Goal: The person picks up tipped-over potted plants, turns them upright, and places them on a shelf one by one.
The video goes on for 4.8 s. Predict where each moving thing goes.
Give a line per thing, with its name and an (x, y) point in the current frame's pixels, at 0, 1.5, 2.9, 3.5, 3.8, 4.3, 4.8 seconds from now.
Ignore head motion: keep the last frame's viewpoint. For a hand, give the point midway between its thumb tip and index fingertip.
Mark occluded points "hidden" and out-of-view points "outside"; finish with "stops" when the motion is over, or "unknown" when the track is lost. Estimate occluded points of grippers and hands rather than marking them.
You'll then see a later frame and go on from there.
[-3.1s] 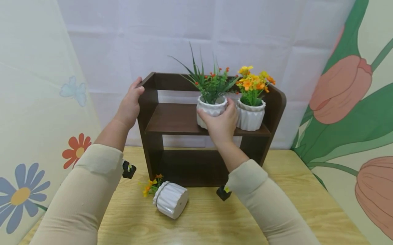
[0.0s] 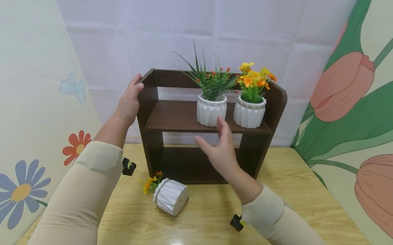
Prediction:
right hand: (201, 127) (168, 174) (155, 189) (155, 191) (155, 192) (157, 190) (161, 190)

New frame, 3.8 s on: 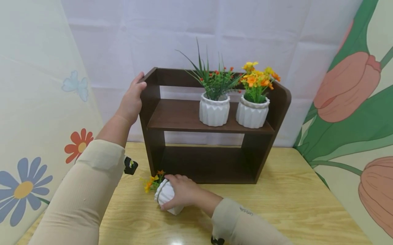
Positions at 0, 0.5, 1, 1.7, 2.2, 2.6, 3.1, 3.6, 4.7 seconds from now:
white pot with sparse yellow and orange flowers: (171, 195) (172, 196) (174, 195) (179, 196) (182, 197) (185, 197) (188, 198) (191, 199) (198, 202)
right hand: (157, 191) (159, 189) (162, 189) (169, 191) (174, 192) (178, 192) (182, 193) (187, 195) (193, 197)

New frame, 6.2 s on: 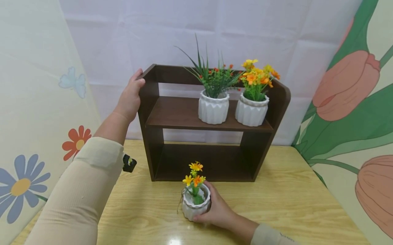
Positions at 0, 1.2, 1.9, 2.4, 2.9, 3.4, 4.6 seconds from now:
white pot with sparse yellow and orange flowers: (196, 202) (196, 203) (194, 191) (192, 180) (189, 169) (187, 161) (179, 134)
right hand: (192, 199) (191, 200) (189, 189) (187, 177) (184, 167) (182, 158) (175, 130)

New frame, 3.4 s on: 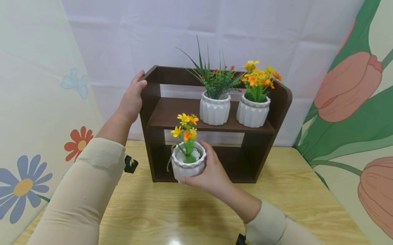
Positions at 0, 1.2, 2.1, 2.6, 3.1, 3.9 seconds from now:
white pot with sparse yellow and orange flowers: (189, 161) (180, 135) (175, 119) (174, 111) (174, 107) (174, 105)
right hand: (183, 159) (176, 131) (170, 113) (169, 106) (169, 101) (168, 98)

